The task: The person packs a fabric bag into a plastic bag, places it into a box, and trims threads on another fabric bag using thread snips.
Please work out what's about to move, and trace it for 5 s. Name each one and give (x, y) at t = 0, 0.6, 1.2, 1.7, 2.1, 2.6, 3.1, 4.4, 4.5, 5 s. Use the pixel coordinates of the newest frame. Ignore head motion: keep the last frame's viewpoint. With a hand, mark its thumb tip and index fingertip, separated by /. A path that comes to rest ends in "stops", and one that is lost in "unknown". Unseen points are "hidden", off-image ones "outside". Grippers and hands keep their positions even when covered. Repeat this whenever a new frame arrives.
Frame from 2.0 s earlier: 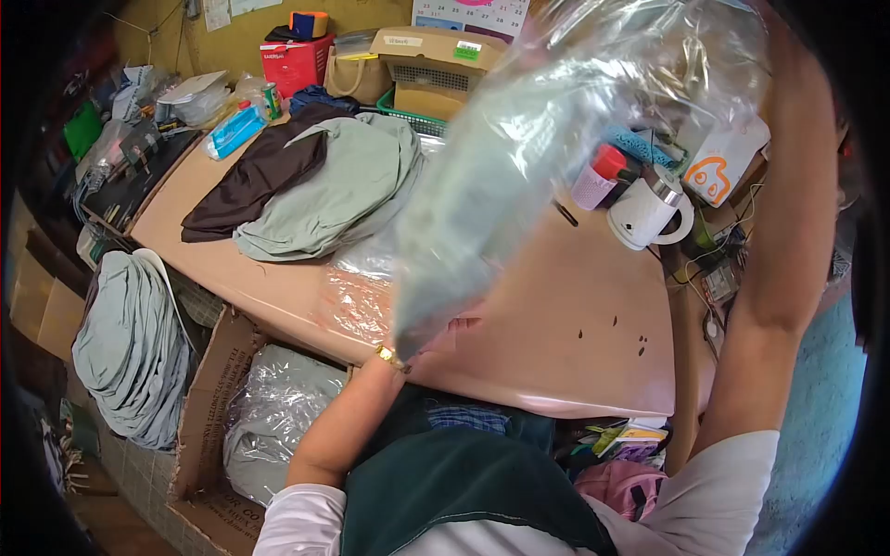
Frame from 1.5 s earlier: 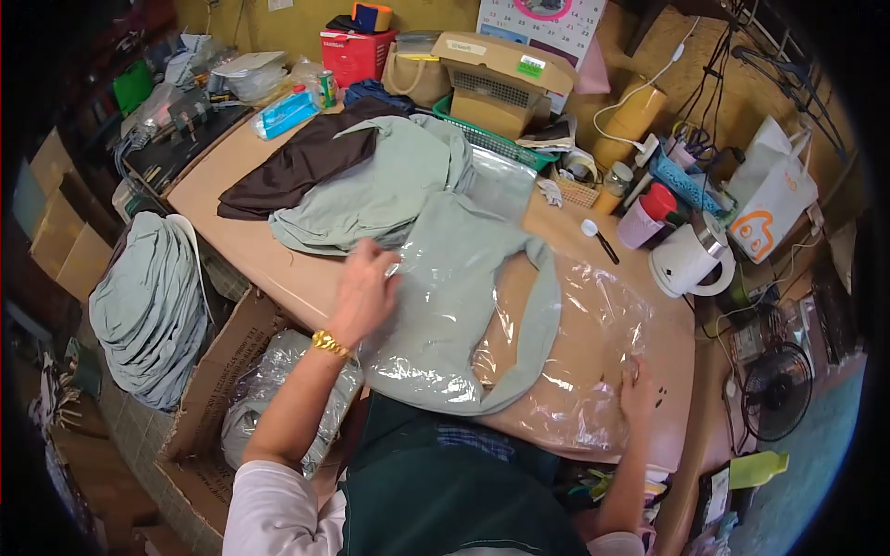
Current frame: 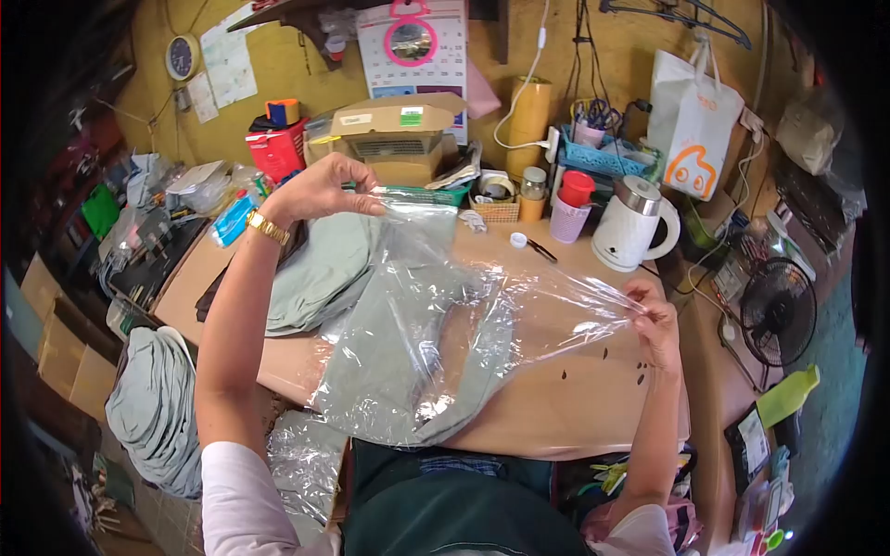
pale green fabric bag in clear plastic bag: (431, 327) (419, 330) (436, 365) (432, 374) (423, 361) (415, 349) (417, 349) (405, 349) stops
left hand: (384, 212)/(375, 206) (354, 161)/(343, 158) (535, 257)/(535, 179) (499, 324)/(528, 297) (508, 348)/(513, 339) (498, 325)/(507, 322) (501, 350)/(492, 349) (493, 355)/(495, 345) (483, 343)/(486, 339) (486, 359)/(487, 350)
right hand: (622, 328)/(626, 320) (670, 271)/(666, 275) (563, 250)/(567, 235) (546, 267)/(553, 277) (529, 286)/(531, 274) (546, 276)/(497, 286) (539, 291)/(543, 268) (518, 328)/(509, 339) (515, 331)/(509, 332) (491, 348)/(500, 350)

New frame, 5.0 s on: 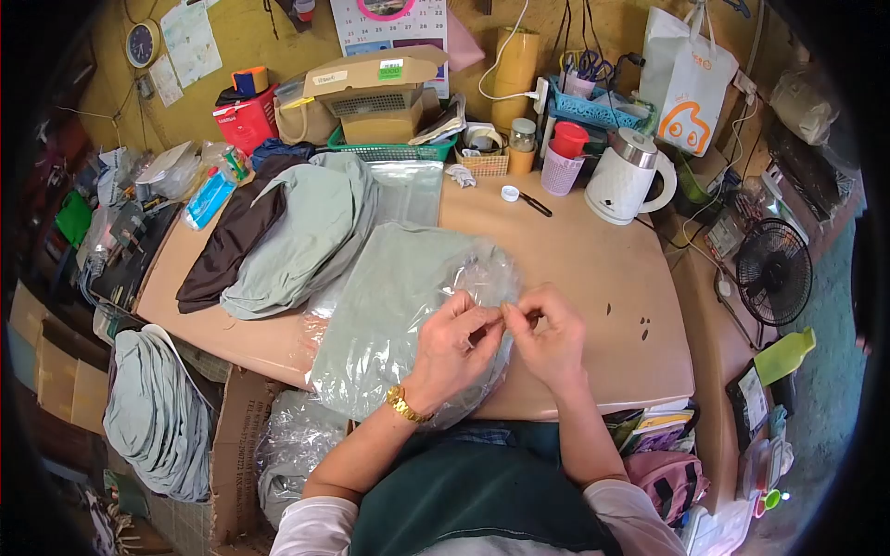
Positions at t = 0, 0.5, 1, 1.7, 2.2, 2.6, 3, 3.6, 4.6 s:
pale green fabric bag in clear plastic bag: (403, 320) (402, 319) (406, 322) (414, 319) (545, 204) (535, 310) (536, 311) (527, 303) (522, 307)
left hand: (499, 324)/(499, 314) (492, 339)/(493, 322) (497, 344)/(498, 329) (506, 334)/(495, 319) outside (364, 311)/(371, 315) (416, 279)/(414, 293) (369, 263)/(371, 286) (398, 288)/(393, 292)
right hand: (504, 312)/(514, 313) (511, 329)/(513, 324) (514, 334)/(516, 336) (544, 301)/(539, 308) (543, 313)/(491, 304) (629, 310)/(639, 279) (534, 267)/(538, 253) (540, 263)/(542, 250) (540, 259)/(543, 250)

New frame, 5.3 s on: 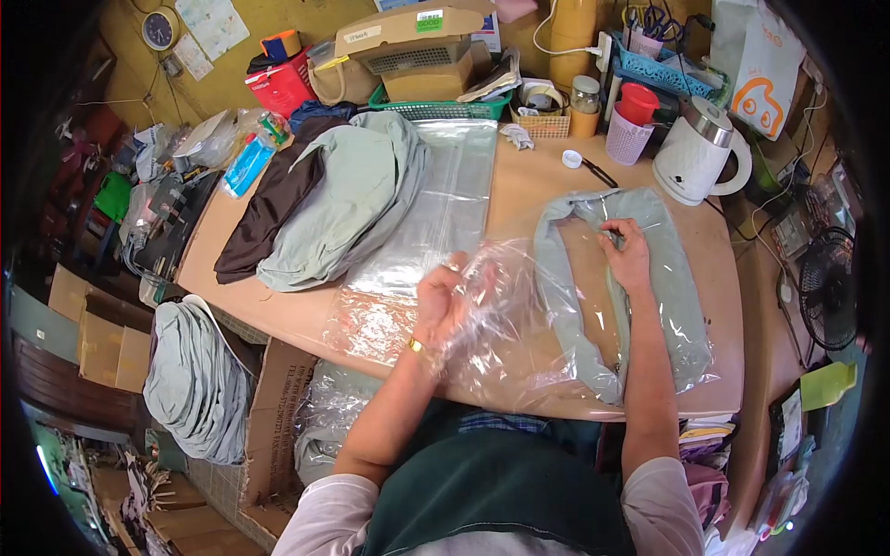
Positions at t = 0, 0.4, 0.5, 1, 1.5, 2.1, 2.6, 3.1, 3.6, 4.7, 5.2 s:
pale green fabric bag in clear plastic bag: (591, 299) (575, 297) (576, 300) (560, 299) (558, 298) (542, 325) (303, 286) (290, 469) (330, 451) (341, 422) (341, 422)
left hand: (456, 273)/(456, 263) (381, 274)/(384, 279) (434, 308)/(429, 302) (456, 288)/(454, 256) (469, 273)/(457, 242) (412, 298)/(389, 265) (283, 349)/(321, 313) (300, 514)/(299, 506) (329, 479)/(295, 479) (291, 303)/(285, 292) (306, 214)/(308, 217)
right hand: (604, 239)/(607, 228) (604, 237)/(607, 228) (604, 237)/(607, 228) (589, 229)/(581, 227) (588, 238)/(591, 216) (423, 328)/(419, 294) (266, 92)/(255, 52) (303, 401)/(290, 388) (325, 418)/(318, 411) (577, 193)/(588, 177) (605, 191)/(612, 185)

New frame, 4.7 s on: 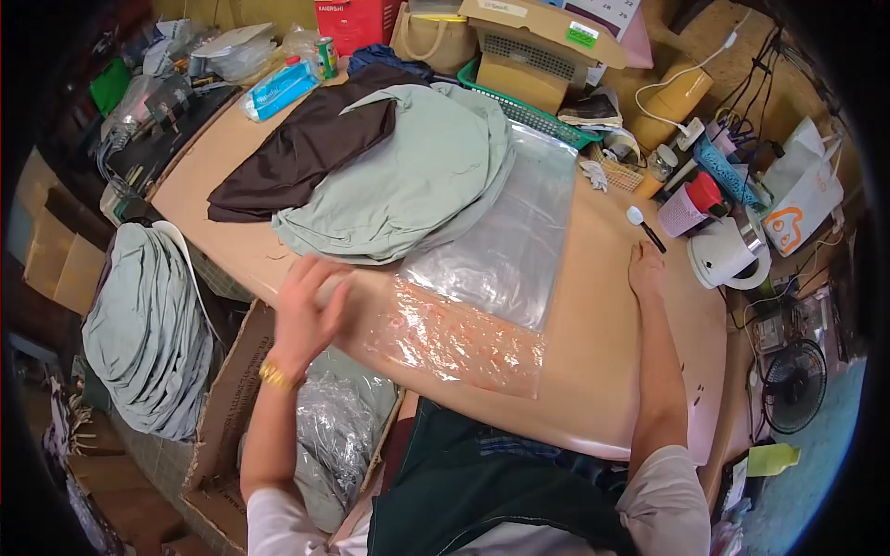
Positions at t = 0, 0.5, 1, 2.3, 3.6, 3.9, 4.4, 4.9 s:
pale green fabric bag with brown lining: (375, 164) (410, 159) (550, 324) (603, 374) (574, 362) (573, 363) (542, 349) (545, 350)
black thread snips: (652, 236) (650, 246) (709, 290) (700, 316) (643, 291) (728, 313) (676, 335) (658, 331)
left hand: (347, 285)/(343, 269) (393, 174)/(387, 178) (579, 388)/(593, 344) (480, 333)/(461, 270) (243, 324)/(221, 309) (387, 303)/(388, 283) (652, 350)/(651, 334) (635, 323)/(627, 315)
right hand: (633, 249)/(643, 238) (653, 255)/(659, 251) (709, 294)/(697, 312) (696, 318)/(700, 311) (639, 294)/(637, 293) (720, 309)/(714, 309) (672, 336)/(677, 343) (657, 334)/(663, 333)

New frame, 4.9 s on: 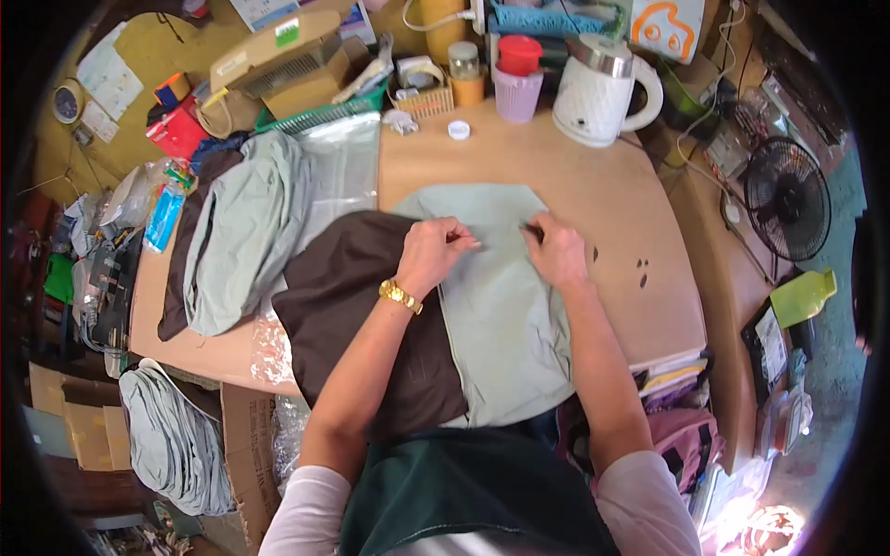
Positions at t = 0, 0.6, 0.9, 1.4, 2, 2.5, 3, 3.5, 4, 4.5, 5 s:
pale green fabric bag with brown lining: (431, 309) (443, 312) (446, 310) (466, 303) (494, 308) (473, 316) (468, 321) (475, 328) (470, 333) stops
black thread snips: (533, 231) (537, 224) (540, 218) (489, 244) (516, 255) (352, 232) (381, 260) (413, 283) (381, 277) (328, 299) (397, 278)
left hand: (473, 243)/(460, 240) (425, 294)/(415, 291) (212, 337)/(188, 324) (348, 323)/(329, 290) (348, 252)/(319, 246) (326, 258)/(326, 230) (315, 289)/(321, 277) (244, 293)/(261, 275) (303, 283)/(326, 291) (299, 283)/(327, 289) (284, 291)/(311, 298)
right hand: (528, 236)/(535, 231) (534, 231)/(541, 225) (537, 221)/(546, 218) (491, 246)/(490, 234) (516, 261)/(515, 247) (332, 257)/(336, 249) (347, 272)/(366, 270) (371, 280)/(396, 280) (359, 294)/(371, 271) (351, 308)/(336, 288) (367, 291)/(382, 249)

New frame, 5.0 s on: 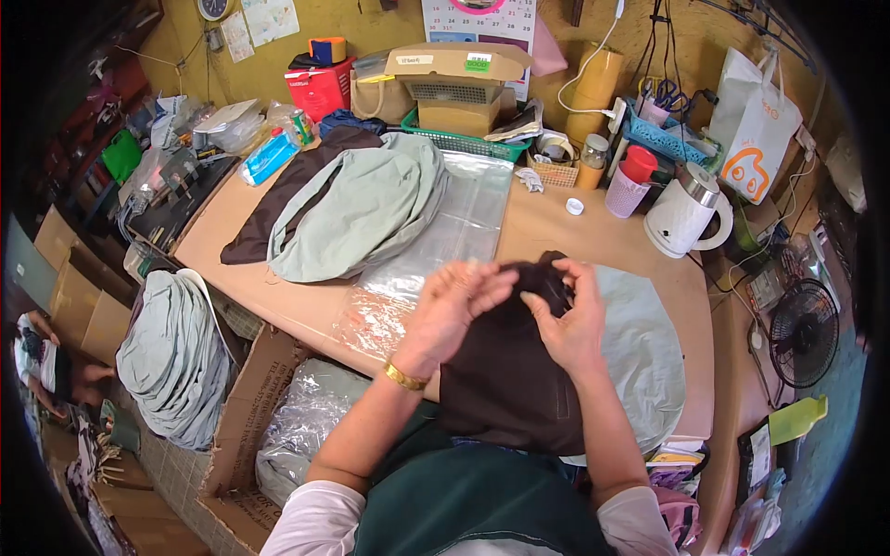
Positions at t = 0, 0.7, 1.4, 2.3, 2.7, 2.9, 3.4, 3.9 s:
pale green fabric bag with brown lining: (559, 359) (573, 311) (583, 318) (587, 331) stops
black thread snips: (563, 289) (597, 268) (549, 308) (571, 267) (576, 265) (579, 266) (576, 261) (543, 276)
left hand: (473, 264)/(490, 279) (490, 316)/(462, 294) (391, 256)/(394, 272) (505, 304)/(492, 317) (493, 275)/(502, 284) (520, 299)/(513, 302) (492, 288)/(498, 295) (489, 289)/(491, 297)
right hand: (537, 291)/(560, 266) (586, 269)/(596, 248) (547, 313)/(556, 302) (561, 257)/(569, 263) (563, 253)/(571, 261) (566, 253)/(573, 263) (563, 254)/(574, 247) (528, 284)/(533, 264)

